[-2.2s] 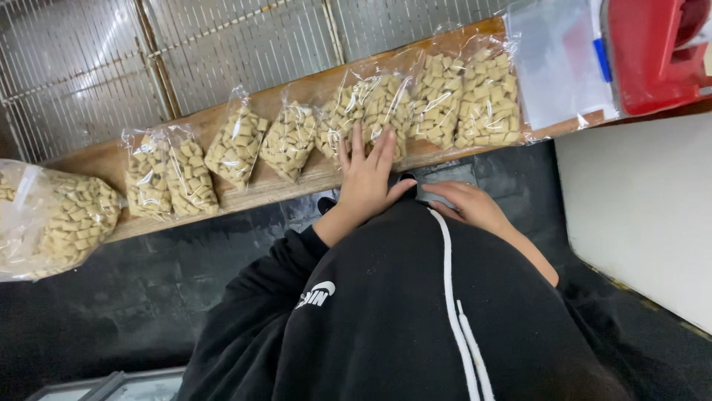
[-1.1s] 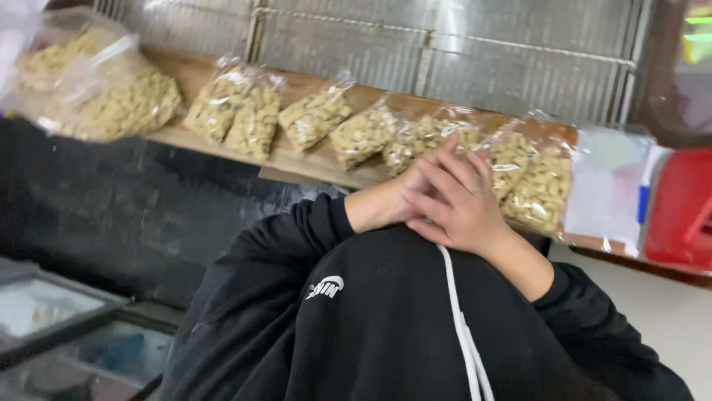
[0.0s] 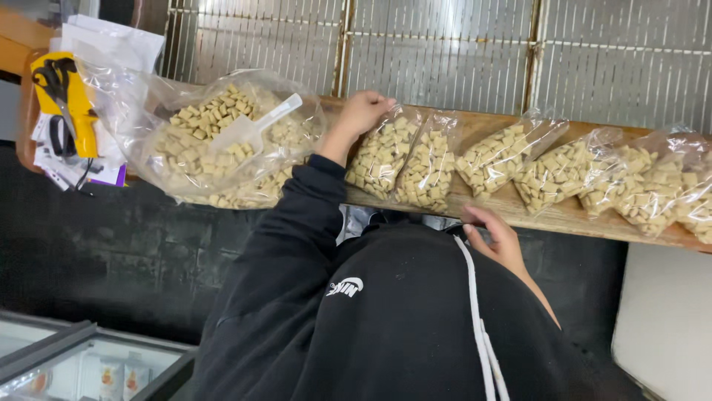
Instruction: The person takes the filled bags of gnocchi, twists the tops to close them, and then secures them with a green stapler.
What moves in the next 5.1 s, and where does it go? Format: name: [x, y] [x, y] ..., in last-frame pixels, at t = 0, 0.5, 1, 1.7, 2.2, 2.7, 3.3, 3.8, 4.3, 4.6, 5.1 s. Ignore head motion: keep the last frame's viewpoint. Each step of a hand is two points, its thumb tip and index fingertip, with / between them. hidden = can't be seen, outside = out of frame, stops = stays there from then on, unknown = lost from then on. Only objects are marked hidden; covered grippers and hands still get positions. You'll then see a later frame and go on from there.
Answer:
small clear bag of gnocchi: [382, 154] [398, 145] [384, 149] [381, 149] [384, 171] [435, 203] [454, 210] [468, 222] [443, 214] [433, 209] [437, 213]
left hand: [396, 102]/[391, 108] [368, 125]/[379, 133] [372, 151]/[372, 146] [371, 152]/[368, 137] [362, 155]/[362, 152] [414, 187]/[416, 153] [445, 178]/[448, 172] [449, 187]/[470, 155] [451, 178]/[464, 173] [430, 166]/[448, 159] [427, 189]/[446, 179]
right hand: [463, 229]/[464, 208] [413, 168]/[435, 122] [403, 140]/[398, 137] [386, 153]/[387, 126] [409, 151]/[405, 148] [473, 175]/[454, 171] [525, 186]/[503, 170] [557, 190]/[535, 170] [491, 186]/[509, 147] [506, 178]/[508, 149] [493, 182]/[490, 166]

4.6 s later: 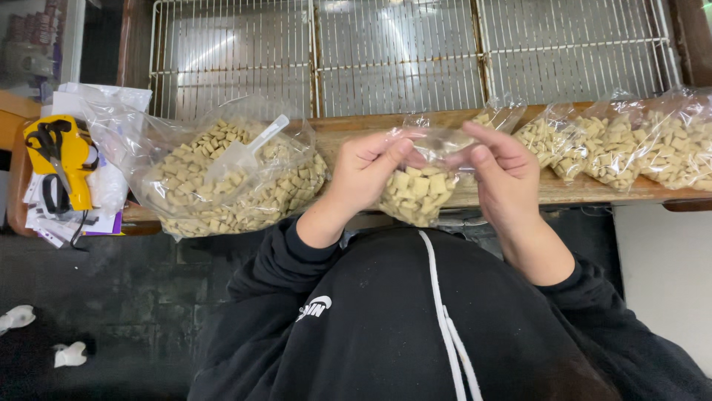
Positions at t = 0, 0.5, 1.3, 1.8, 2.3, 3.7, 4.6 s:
small clear bag of gnocchi: [419, 187] [423, 191] [423, 207] [425, 210] [398, 190] [357, 171] [355, 171]
left hand: [408, 140]/[422, 132] [409, 161]/[423, 148] [396, 177]/[405, 192] [383, 193]/[385, 198] [379, 172]/[385, 167] [329, 162]/[338, 158] [343, 157]/[333, 155]
right hand: [476, 146]/[471, 122] [466, 154]/[460, 140] [477, 174]/[478, 186] [466, 179]/[462, 203] [429, 157]/[427, 170] [381, 146]/[377, 149] [369, 157]/[366, 140]

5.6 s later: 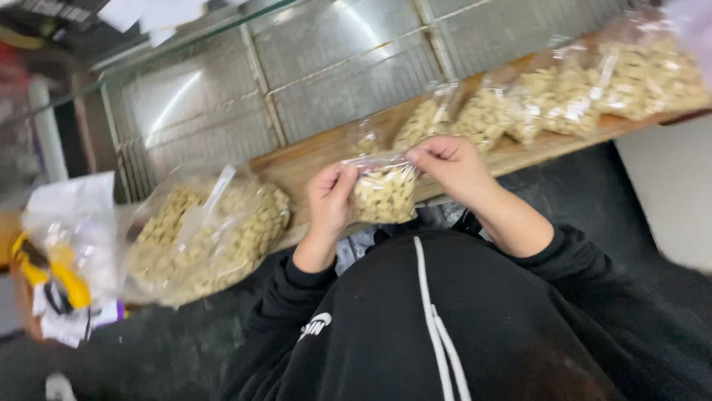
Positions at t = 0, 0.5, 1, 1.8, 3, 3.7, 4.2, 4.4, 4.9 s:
small clear bag of gnocchi: [384, 192] [578, 148] [694, 125] [686, 117] outside outside [681, 135] [658, 138] [649, 130]
left hand: [353, 167]/[361, 166] [534, 112]/[540, 120] [657, 90]/[658, 114] [651, 93]/[646, 102] [692, 84]/[677, 113] [664, 90]/[665, 94] [623, 119]/[626, 138] [607, 119]/[610, 120] [600, 115]/[590, 147]
right hand: [409, 152]/[406, 152] outside outside outside outside outside outside outside outside

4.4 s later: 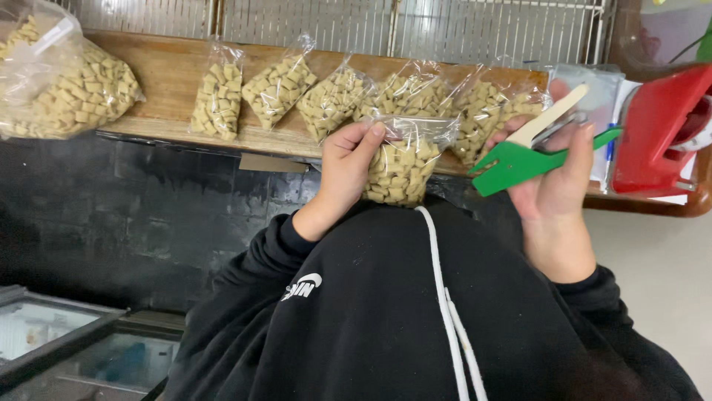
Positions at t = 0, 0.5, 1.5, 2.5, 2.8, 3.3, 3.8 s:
small clear bag of gnocchi: [400, 165] [367, 144] [339, 144] [155, 92] [175, 88] [170, 64] [151, 91]
green and cream stapler: [532, 154] [477, 84] [397, 92] [402, 155] [380, 153] [340, 151] outside
left hand: [381, 128]/[393, 134] [355, 114]/[343, 144] [345, 128]/[358, 125] [134, 54]/[131, 80] [167, 52]/[150, 70] [186, 72]/[175, 55] [203, 103]/[209, 92]
right hand: [590, 128]/[555, 87] [576, 25]/outside [447, 15]/[407, 41] [416, 101]/[388, 113] [398, 93]/[369, 102] [359, 102]/[343, 91] outside

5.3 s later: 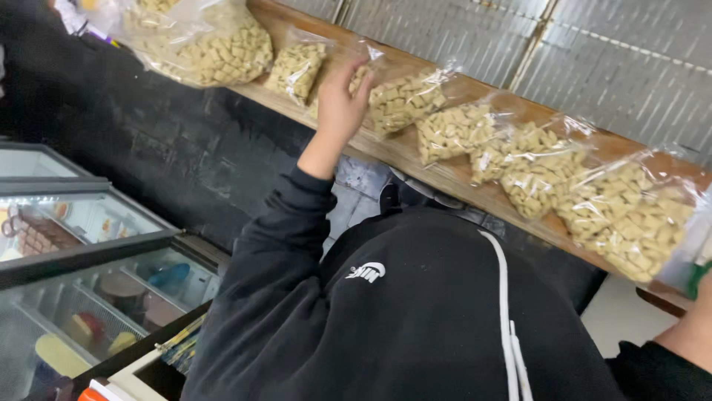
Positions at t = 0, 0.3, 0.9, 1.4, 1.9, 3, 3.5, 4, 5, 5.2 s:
small clear bag of gnocchi: [358, 80] [358, 80] [343, 98] [325, 89] [313, 96] [326, 94] [330, 99] [331, 104] [336, 134] [344, 130]
left hand: [374, 74]/[371, 60] [377, 50]/[373, 38] [344, 50]/[349, 58] [317, 57]/[312, 66] [311, 84]/[309, 87] [305, 98]/[298, 90] [313, 112]/[304, 73] [331, 95]/[334, 91] [336, 99]/[340, 98] [342, 102]/[344, 99]

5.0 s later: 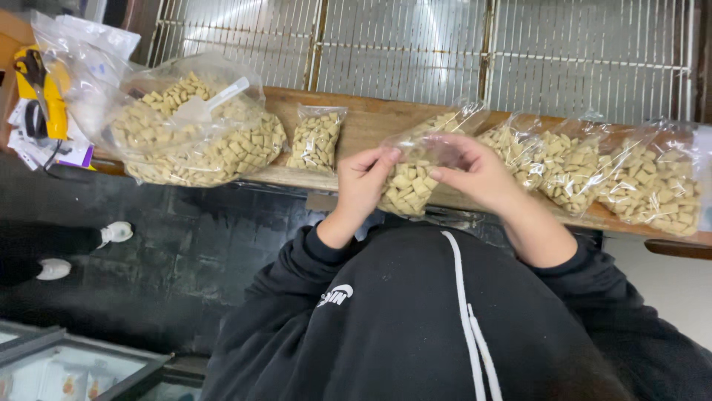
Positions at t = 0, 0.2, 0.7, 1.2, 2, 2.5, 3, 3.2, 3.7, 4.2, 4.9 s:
small clear bag of gnocchi: [408, 182] [419, 176] [428, 182] [452, 187] [457, 190] [452, 194] [457, 197] [459, 199] [465, 206] [520, 207] [600, 215]
left hand: [397, 150]/[399, 149] [405, 151]/[405, 148] [404, 136]/[411, 128] [439, 136]/[441, 128] [450, 161]/[454, 131] [451, 150]/[458, 146] [451, 150]/[460, 137] [446, 156]/[452, 151] [450, 167]/[458, 168] [516, 182]/[528, 140] [607, 189]/[614, 159]
right hand: [432, 171]/[431, 133] [445, 145]/[429, 147] [450, 158]/[444, 133] [501, 142]/[484, 137] [513, 150]/[499, 139] [494, 161]/[491, 142] [511, 165]/[509, 154] [509, 168]/[512, 169] [514, 186]/[520, 194] [578, 208]/[580, 195] [639, 202]/[624, 196]

